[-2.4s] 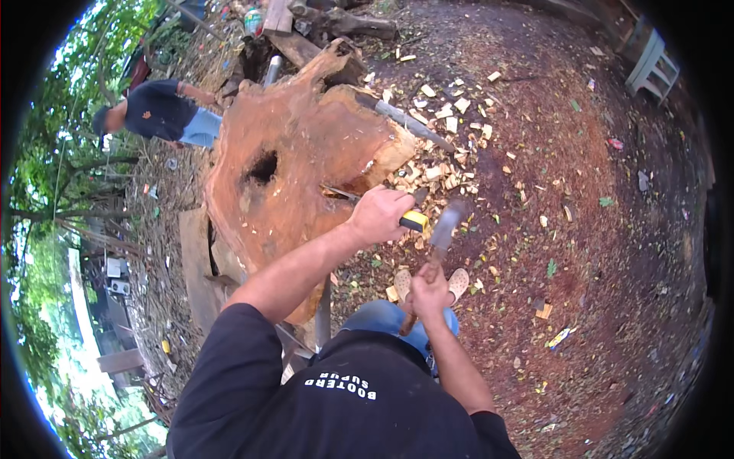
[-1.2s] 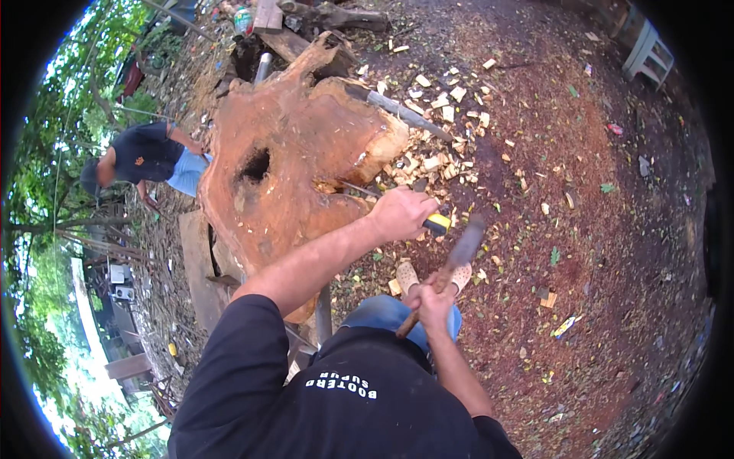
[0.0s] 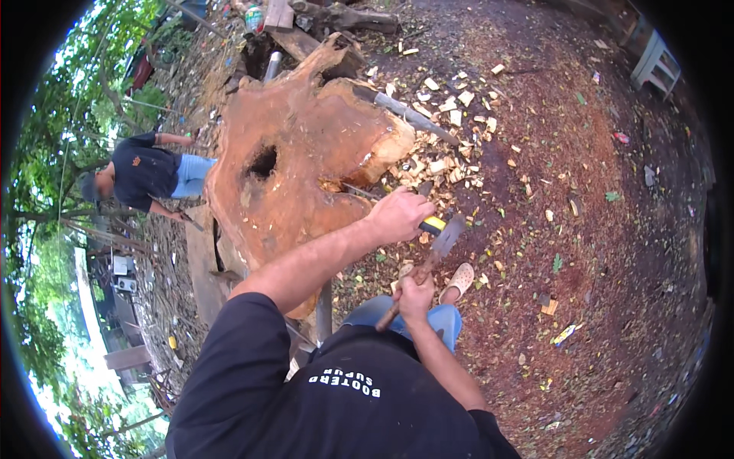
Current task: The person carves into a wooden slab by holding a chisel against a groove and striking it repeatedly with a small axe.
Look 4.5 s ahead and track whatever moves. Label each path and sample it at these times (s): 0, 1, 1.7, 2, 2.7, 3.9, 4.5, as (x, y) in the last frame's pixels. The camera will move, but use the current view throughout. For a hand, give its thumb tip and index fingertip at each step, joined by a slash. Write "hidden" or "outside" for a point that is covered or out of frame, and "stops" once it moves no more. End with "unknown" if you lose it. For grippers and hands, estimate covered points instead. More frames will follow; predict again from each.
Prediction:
chisel with yellow and black handle: (395, 209) (386, 104) (362, 269) (340, 287) (433, 278) (383, 190) (401, 203)
claw hammer with wooden handle: (419, 275) (474, 292) (476, 245) (344, 222) (291, 238) stops
left hand: (418, 223)/(423, 212) (406, 89)/(397, 101) (389, 272)/(378, 260) (367, 279)/(353, 272) (466, 305)/(474, 282) (306, 249)/(302, 242) (320, 255)/(319, 250)
right hand: (402, 276)/(410, 270) (460, 288)/(462, 285) (481, 246)/(485, 241) (366, 214)/(366, 187) (438, 242)/(412, 228) (396, 192)/(393, 175) (416, 205)/(411, 190)

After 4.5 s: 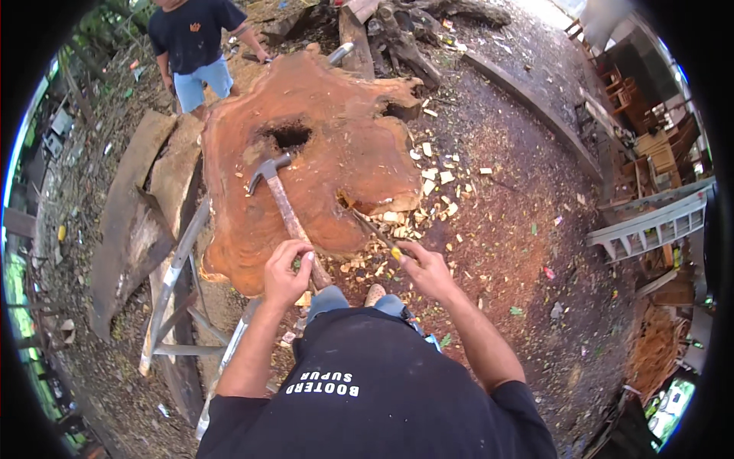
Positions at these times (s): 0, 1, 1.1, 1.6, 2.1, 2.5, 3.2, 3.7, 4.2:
chisel with yellow and black handle: (390, 247) (359, 239) (358, 240) (366, 223) (362, 240) (381, 251) (396, 264) (383, 253) (394, 244)
right hand: (402, 255)/(401, 241) (366, 247)/(367, 237) (367, 246)/(368, 236) (381, 234)/(377, 226) (369, 238)/(370, 243) (391, 251)/(393, 247) (406, 264)/(406, 261) (395, 263)/(393, 248) (409, 252)/(406, 239)

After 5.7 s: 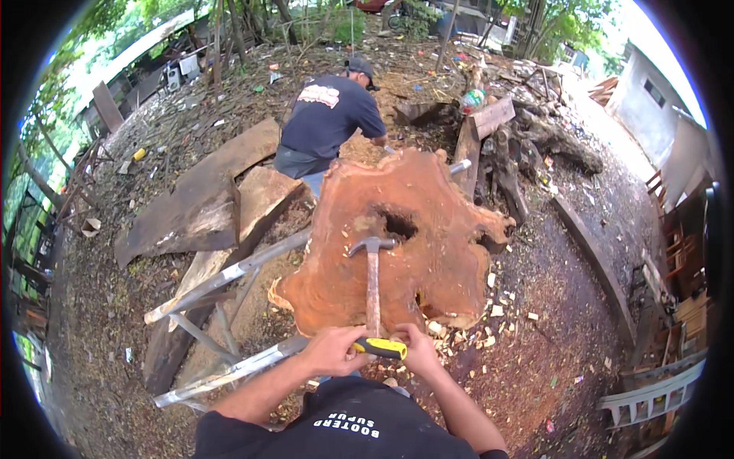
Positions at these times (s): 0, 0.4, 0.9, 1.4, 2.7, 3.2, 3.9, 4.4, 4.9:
chisel with yellow and black handle: (358, 345) (340, 320) (410, 383) (431, 368) (416, 346) (418, 342) (421, 359) (416, 351) (417, 349)
claw hammer with wooden handle: (373, 293) (380, 291) (488, 419) (443, 452) (397, 409) (390, 415) (391, 424) stops
left hand: (367, 353)/(368, 335) (359, 330)/(360, 315) (409, 398)/(424, 388) (427, 384)/(440, 381) (411, 361)/(421, 355) (413, 363)/(424, 353) (416, 378)/(429, 371) (412, 374)/(424, 362) (413, 371)/(423, 359)
right hand: (393, 333)/(397, 326) (378, 317)/(396, 306) (481, 420)/(483, 411) (438, 443)/(438, 444) (384, 399)/(392, 401) (381, 403)/(389, 403) (388, 416)/(393, 416) stops

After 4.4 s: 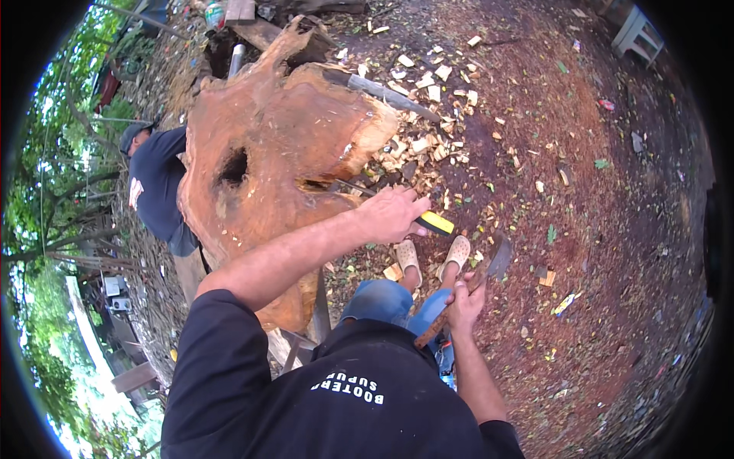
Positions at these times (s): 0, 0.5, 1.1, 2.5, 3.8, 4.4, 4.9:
chisel with yellow and black handle: (397, 207) (394, 205) (385, 204) (393, 195) (378, 188) (417, 203) (403, 195)
claw hammer with wooden handle: (462, 295) (461, 294) (435, 280) (469, 268) (436, 263) (476, 291) (470, 291)
left hand: (423, 229)/(418, 205) (418, 226)/(413, 204) (410, 223)/(404, 202) (416, 206)/(404, 189) (402, 198)/(396, 182) (448, 224)/(444, 202) (433, 211)/(428, 191)
right hand: (460, 279)/(466, 271) (457, 279)/(462, 271) (430, 266)/(434, 262) (464, 250)/(467, 243) (439, 245)/(444, 236) (472, 276)/(475, 268) (465, 277)/(468, 269)

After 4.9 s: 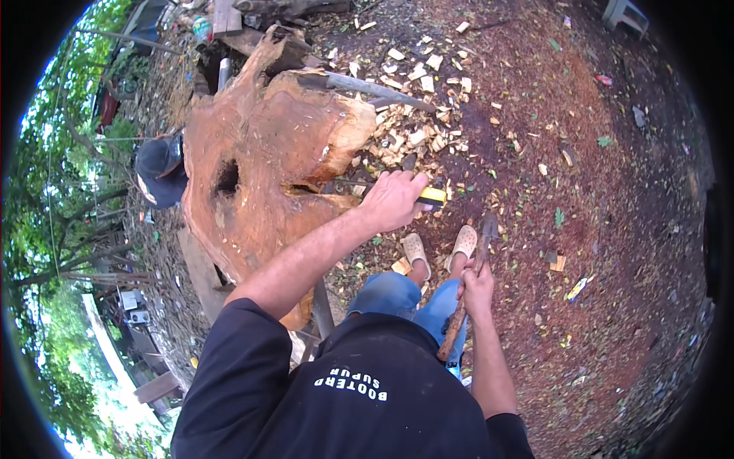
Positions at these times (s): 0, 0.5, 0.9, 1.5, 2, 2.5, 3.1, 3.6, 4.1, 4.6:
chisel with yellow and black handle: (392, 190) (387, 189) (387, 187) (385, 185) (387, 225) (384, 193) (378, 181) (382, 180) (362, 182) (384, 195)
claw hammer with wooden handle: (471, 282) (444, 263) (450, 258) (445, 251) (477, 259) (469, 263) (453, 253) (450, 248) (432, 250) (464, 259)
left hand: (425, 203)/(417, 184) (405, 194)/(412, 182) (405, 190)/(411, 178) (403, 185)/(404, 173) (401, 238)/(407, 230) (405, 202)/(409, 189) (403, 181)/(402, 169) (407, 181)/(401, 167) (389, 183)/(385, 167) (406, 203)/(409, 188)
right hand: (465, 268)/(468, 260) (440, 246)/(443, 237) (446, 240)/(447, 234) (440, 233)/(439, 228) (475, 238)/(478, 229) (464, 244)/(465, 236) (445, 239)/(449, 228) (447, 230)/(453, 217) (426, 233)/(428, 225) (458, 244)/(460, 233)

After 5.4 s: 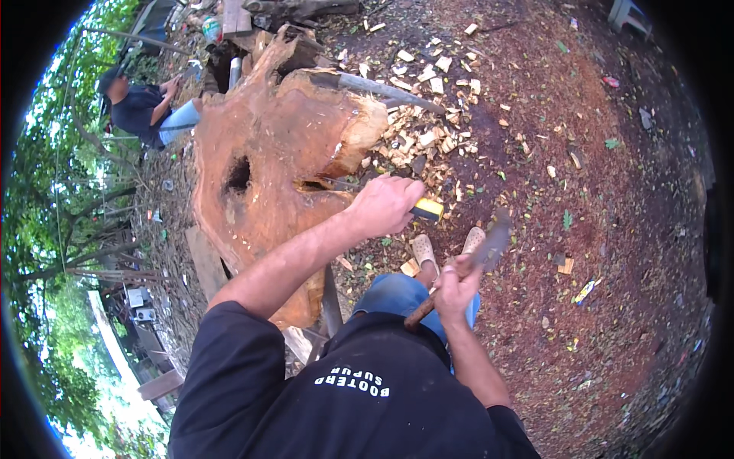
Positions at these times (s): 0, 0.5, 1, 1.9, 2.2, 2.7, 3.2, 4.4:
chisel with yellow and black handle: (388, 197) (393, 191) (392, 187) (392, 186) (383, 188) (377, 188) (356, 185) (384, 191)
claw hammer with wooden handle: (456, 275) (467, 267) (434, 252) (438, 260) (506, 269) (497, 262) (490, 266) (480, 286)
left hand: (408, 208)/(413, 194) (413, 197)/(416, 184) (415, 193)/(417, 179) (413, 190)/(414, 177) (405, 192)/(406, 180) (399, 193)/(402, 178) (380, 197)/(369, 183) (414, 200)/(414, 189)
right hand: (445, 262)/(452, 254) (453, 248)/(460, 239) (444, 245)/(446, 237) (465, 249)/(469, 241) (512, 246)/(515, 240) (486, 241)/(489, 234) (489, 247)/(493, 238) (468, 270)/(475, 263)

